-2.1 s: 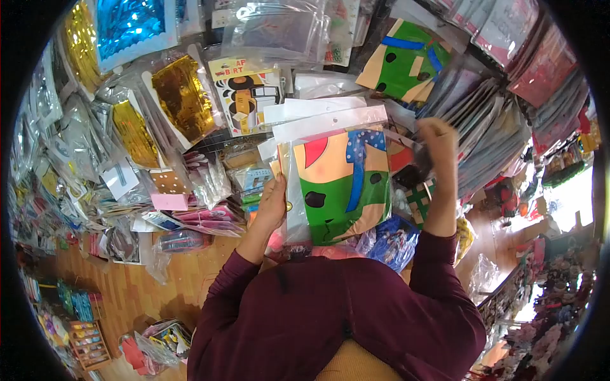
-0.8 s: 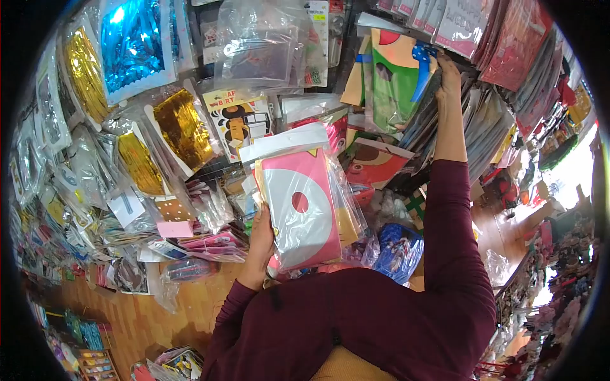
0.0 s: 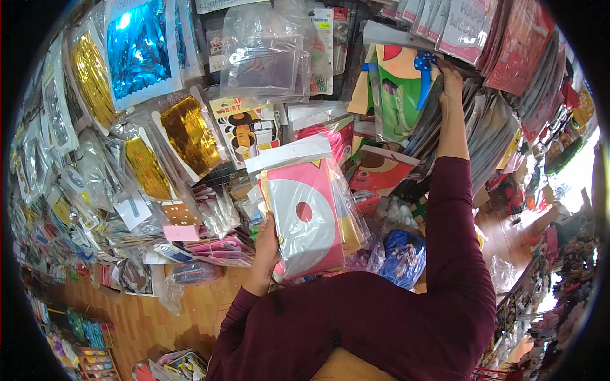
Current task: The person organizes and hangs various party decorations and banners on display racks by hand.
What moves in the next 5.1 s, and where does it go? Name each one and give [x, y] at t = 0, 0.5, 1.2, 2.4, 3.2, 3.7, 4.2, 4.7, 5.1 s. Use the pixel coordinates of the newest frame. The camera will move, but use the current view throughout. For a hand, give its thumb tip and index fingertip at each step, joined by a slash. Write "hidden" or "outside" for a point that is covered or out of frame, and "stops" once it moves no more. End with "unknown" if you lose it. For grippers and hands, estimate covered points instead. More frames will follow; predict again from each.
green character balloon packet with blue bow: [403, 88] [406, 86] [381, 82] stops
pink and white character balloon packets: [303, 211] [308, 207] [310, 207] [332, 223] [410, 211] [402, 180] [334, 211] [331, 221] [324, 221]
bunch of tan balloon packets: [352, 229] [355, 226] [354, 225] [301, 198] [316, 207] [326, 204] [297, 209] [294, 211] [290, 214]
dark gray cloth: [431, 119] [433, 120] [414, 138] [368, 222] [400, 196] [422, 177] [373, 200] [386, 193] [382, 196]
left hand: [268, 211]/[284, 212] [272, 209]/[288, 211] [273, 207]/[286, 214] [299, 220]/[307, 230] [287, 206]/[300, 204] [296, 199]/[311, 199] [316, 216]/[317, 208] [309, 224]/[309, 223] [304, 224]/[302, 226]
right hand: [440, 61]/[438, 58] [441, 55]/[441, 52] [418, 107]/[422, 105] [360, 194]/[362, 191] [429, 198]/[424, 188] [414, 141]/[411, 133] [358, 174]/[358, 161] [367, 176]/[361, 160] [347, 176]/[346, 169]

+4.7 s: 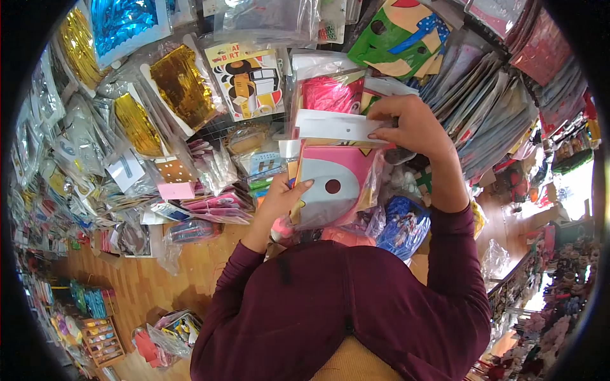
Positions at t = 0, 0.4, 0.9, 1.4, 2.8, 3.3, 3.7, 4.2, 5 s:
pink and white character balloon packets: [334, 181] [326, 180] [335, 180] [341, 172] [423, 58] [412, 52] [410, 49] [406, 49] [412, 57]
bunch of tan balloon packets: [294, 168] [289, 170] [295, 164] [302, 155] [403, 55] [389, 47] [380, 49] [377, 51] [381, 94]
dark gray cloth: [398, 155] [394, 159] [388, 163] [389, 157] [437, 38] [444, 53] [444, 51] [443, 48] [438, 128]
left hand: [310, 182]/[309, 181] [304, 182]/[302, 184] [310, 180]/[311, 175] [318, 171]/[318, 169] [420, 34]/[416, 35] [403, 25]/[401, 29] [397, 20]/[396, 26] [394, 20]/[391, 28] [367, 81]/[373, 89]
right hand: [378, 133]/[373, 116] [355, 132]/[355, 124] [360, 130]/[360, 127] [365, 114]/[364, 113] outside outside unknown

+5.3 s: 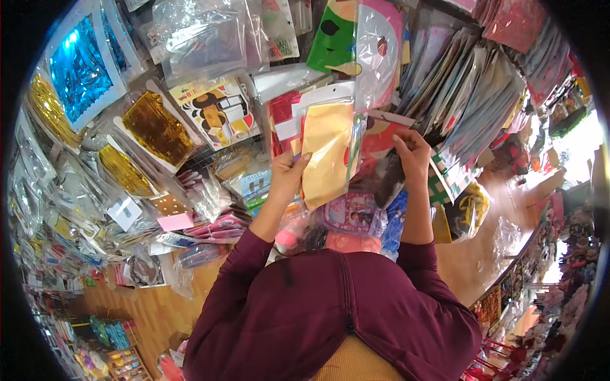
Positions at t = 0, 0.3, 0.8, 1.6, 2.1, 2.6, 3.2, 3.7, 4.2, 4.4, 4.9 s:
bunch of tan balloon packets: [329, 152] [326, 181] [320, 201] [311, 192] [304, 202] [309, 201] [305, 209] [292, 213] [302, 206] stops
dark gray cloth: [388, 179] [359, 194] [350, 202] [348, 202] [341, 213] [345, 212] hidden hidden hidden hidden hidden
left hand: [311, 153]/[314, 154] [310, 187]/[312, 177] [295, 207]/[283, 191] [252, 178]/[268, 184] [248, 186]/[265, 197] [286, 195]/[284, 184] [278, 195]/[280, 186] [272, 200]/[274, 192] [288, 206]/[283, 193] [284, 199]/[277, 190] [281, 195]/[272, 186]
right hand: [393, 137]/[398, 132] [348, 159]/[352, 144] [347, 174]/[346, 170] [336, 173]/[339, 174] [322, 172]/[332, 179] [327, 173]/[337, 180] [324, 171]/[318, 153] [308, 172]/[305, 158] [318, 172]/[319, 171] [322, 169]/[322, 168] [321, 169]/[321, 165]

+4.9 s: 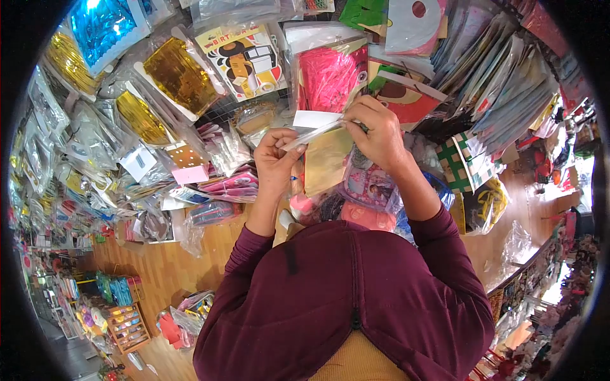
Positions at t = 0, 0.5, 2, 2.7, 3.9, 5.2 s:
bunch of tan balloon packets: [324, 160] [327, 157] [415, 28] [418, 15] stops
dark gray cloth: hidden hidden [446, 42] [450, 25] [443, 22] [444, 15]
left hand: [304, 145]/[295, 135] [304, 145]/[300, 142] outside outside outside outside
right hand: [350, 122]/[350, 117] [351, 117]/[351, 113] outside outside outside outside

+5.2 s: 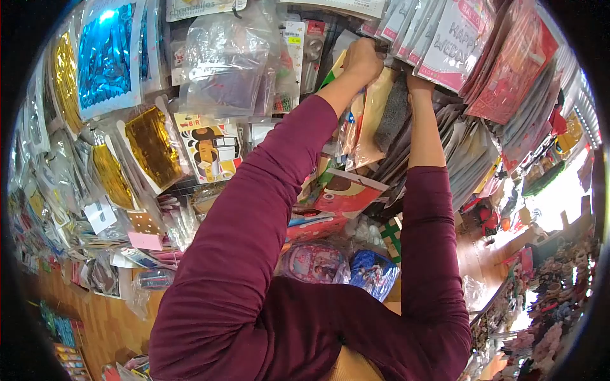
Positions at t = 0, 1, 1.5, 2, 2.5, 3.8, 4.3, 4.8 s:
red bear balloon packet: [347, 195] [347, 195] [352, 196] [343, 223] [333, 235] [326, 262] [351, 214] [378, 139]
dark gray cloth: [394, 114] [388, 195] [340, 292] [361, 275] [350, 269] [358, 278] [384, 255] hidden
left hand: [381, 56]/[377, 51] [352, 133]/[368, 121] [337, 196]/[331, 176] [337, 208]/[335, 213] [320, 219]/[325, 215] [310, 257]/[317, 257] [332, 192]/[333, 192] [385, 76]/[372, 62]
right hand: [399, 56]/[421, 46] [417, 160]/[417, 163] [356, 272]/[354, 273] [382, 260]/[380, 262] [353, 241]/[354, 239] [373, 266]/[354, 259] [378, 240]/[379, 234] [410, 161]/[409, 153]

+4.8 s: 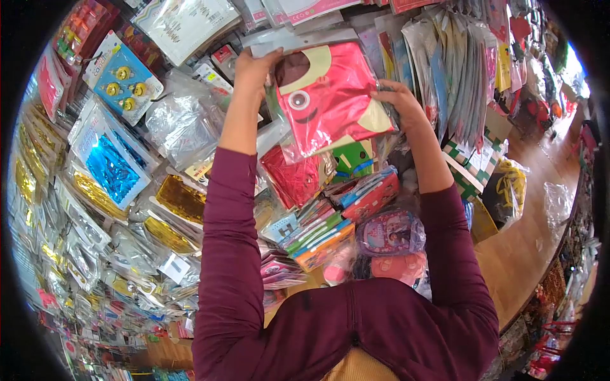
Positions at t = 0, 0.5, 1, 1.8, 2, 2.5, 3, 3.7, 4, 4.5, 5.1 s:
red bear balloon packet: [329, 95] [327, 75] [325, 70] [305, 77] stops
dark gray cloth: hidden hidden hidden [399, 181] [402, 233] [403, 258] [396, 270] hidden hidden hidden hidden
left hand: [283, 47]/[272, 43] [283, 32]/[270, 30] [275, 33]/[259, 36] [304, 136]/[290, 111] [299, 187]/[302, 166] [301, 220]/[290, 203] [295, 185]/[287, 184] [242, 189]/[230, 173] [244, 214]/[237, 200] [214, 217]/[197, 201] [166, 270]/[175, 247]
right hand: [372, 94]/[368, 87] [368, 72]/[362, 66] [361, 67]/[358, 59] [396, 155]/[393, 158] [402, 208]/[399, 211] [399, 234]/[398, 237] [391, 252]/[392, 253] [380, 268]/[381, 270] [380, 281]/[384, 282] [358, 275]/[361, 276] [368, 280]/[369, 281]

